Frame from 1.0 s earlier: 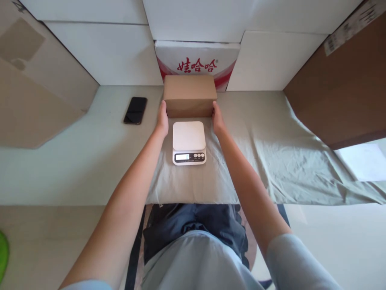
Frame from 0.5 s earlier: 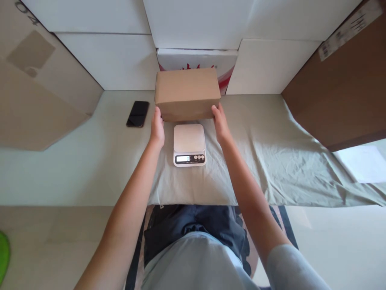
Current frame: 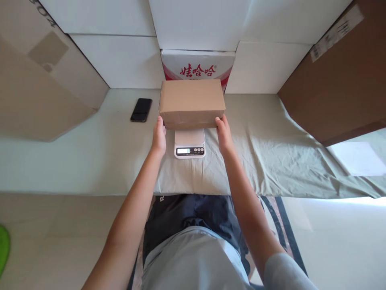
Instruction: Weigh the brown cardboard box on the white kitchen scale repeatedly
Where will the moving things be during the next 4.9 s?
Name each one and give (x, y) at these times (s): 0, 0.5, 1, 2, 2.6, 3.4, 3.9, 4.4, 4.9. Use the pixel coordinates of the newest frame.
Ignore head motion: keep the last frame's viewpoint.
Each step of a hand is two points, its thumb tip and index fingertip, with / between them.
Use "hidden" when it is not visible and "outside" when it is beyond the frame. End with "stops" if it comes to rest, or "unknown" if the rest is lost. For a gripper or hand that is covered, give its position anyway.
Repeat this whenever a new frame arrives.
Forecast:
small brown cardboard box: (192, 104) (191, 114) (191, 119) (192, 119) (192, 119) (192, 119) (192, 118) (193, 106) (189, 98)
left hand: (158, 114)/(167, 110) (156, 122)/(166, 117) (157, 129)/(164, 123) (147, 134)/(155, 126) (143, 137)/(155, 127) (150, 134)/(163, 122) (153, 132)/(166, 122) (153, 113)/(167, 107) (152, 107)/(164, 99)
right hand: (216, 117)/(213, 109) (216, 126)/(213, 118) (216, 131)/(213, 122) (229, 138)/(229, 128) (229, 140)/(228, 131) (230, 130)/(219, 118) (230, 126)/(214, 116) (227, 111)/(216, 103) (221, 101)/(211, 95)

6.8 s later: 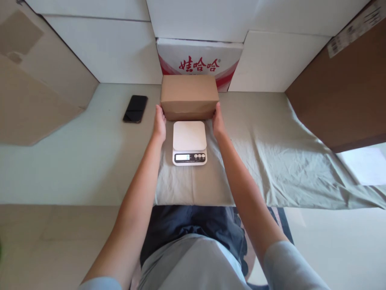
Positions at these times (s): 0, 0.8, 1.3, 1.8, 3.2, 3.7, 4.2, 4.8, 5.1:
small brown cardboard box: (189, 97) (193, 118) (194, 121) (194, 120) (194, 120) (194, 120) (194, 121) (192, 94) (193, 94)
left hand: (154, 102)/(164, 98) (148, 135)/(166, 124) (152, 138)/(167, 126) (152, 139)/(166, 126) (143, 142)/(153, 126) (146, 139)/(161, 123) (150, 138)/(166, 124) (147, 102)/(162, 95) (153, 102)/(164, 96)
right hand: (219, 102)/(210, 99) (226, 134)/(221, 120) (227, 137)/(222, 123) (226, 135)/(221, 122) (235, 138)/(232, 124) (233, 139)/(228, 123) (229, 137)/(222, 122) (226, 108)/(220, 95) (224, 103)/(218, 91)

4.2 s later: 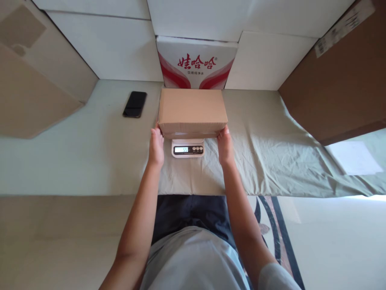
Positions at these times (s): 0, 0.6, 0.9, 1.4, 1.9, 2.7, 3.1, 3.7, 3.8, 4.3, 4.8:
small brown cardboard box: (192, 114) (191, 89) (191, 89) (189, 93) (190, 94) (193, 95) (192, 113) stops
left hand: (151, 128)/(165, 117) (147, 95)/(162, 90) (153, 96)/(164, 92) (156, 96)/(165, 92) (154, 98)/(159, 93) (146, 105)/(166, 100) (143, 128)/(166, 119) (142, 133)/(161, 120) (139, 135)/(157, 121) (123, 146)/(147, 130) (122, 149)/(147, 132)
right hand: (226, 129)/(219, 116) (223, 102)/(217, 91) (220, 97)/(215, 87) (214, 99)/(213, 96) (218, 99)/(219, 95) (225, 108)/(219, 97) (225, 129)/(219, 117) (230, 132)/(221, 119) (233, 134)/(224, 121) (243, 138)/(230, 126) (244, 142)/(231, 129)

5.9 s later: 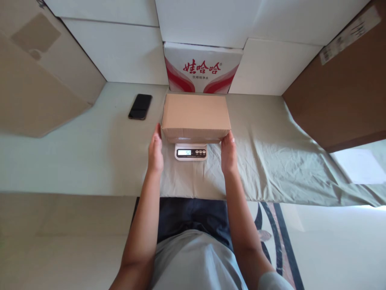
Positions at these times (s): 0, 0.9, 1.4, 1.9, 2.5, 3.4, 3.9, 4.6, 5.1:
small brown cardboard box: (195, 118) (196, 89) (193, 98) (193, 98) (193, 97) (194, 98) (194, 98) (193, 86) (194, 118)
left hand: (155, 136)/(159, 123) (166, 102)/(170, 97) unknown
right hand: (233, 137)/(225, 124) (223, 106)/(220, 95) (216, 105)/(214, 100) (218, 104)/(215, 99) (218, 104)/(214, 100) (216, 104)/(215, 98) (216, 103)/(216, 98) (221, 98)/(220, 87) (220, 136)/(221, 121)

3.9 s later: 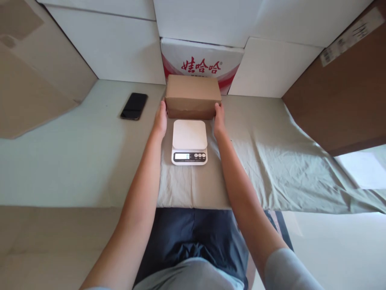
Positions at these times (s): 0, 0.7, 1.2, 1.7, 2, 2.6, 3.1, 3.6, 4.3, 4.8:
small brown cardboard box: (192, 97) (192, 83) (193, 117) stops
left hand: (161, 99)/(170, 97) (150, 94)/(163, 89) (148, 134)/(162, 122) (149, 135)/(163, 124) (133, 131)/(147, 113) (136, 119)/(152, 104) (140, 125)/(154, 106) (140, 126)/(153, 105) (142, 127)/(154, 108) (146, 127)/(156, 108)
right hand: (217, 102)/(215, 98) (223, 96)/(221, 85) (223, 137)/(222, 121) (224, 139)/(222, 124) (238, 135)/(239, 119) (242, 119)/(228, 107) (249, 121)/(233, 107) (246, 122)/(231, 109) (242, 122)/(226, 111) (239, 126)/(227, 113)

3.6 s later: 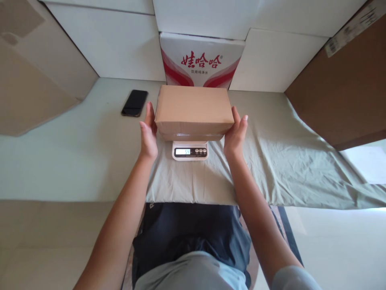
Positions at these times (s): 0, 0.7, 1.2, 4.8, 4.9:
small brown cardboard box: (194, 114) (194, 113) (194, 113) (192, 92) (192, 92)
left hand: (140, 120)/(153, 100) (142, 122)/(154, 102) (146, 121)/(156, 103) (160, 90)/(166, 86) (159, 91)/(165, 86)
right hand: (247, 115)/(232, 103) (243, 116)/(227, 105) (240, 120)/(228, 107) (226, 95)/(224, 90) (227, 95)/(222, 91)

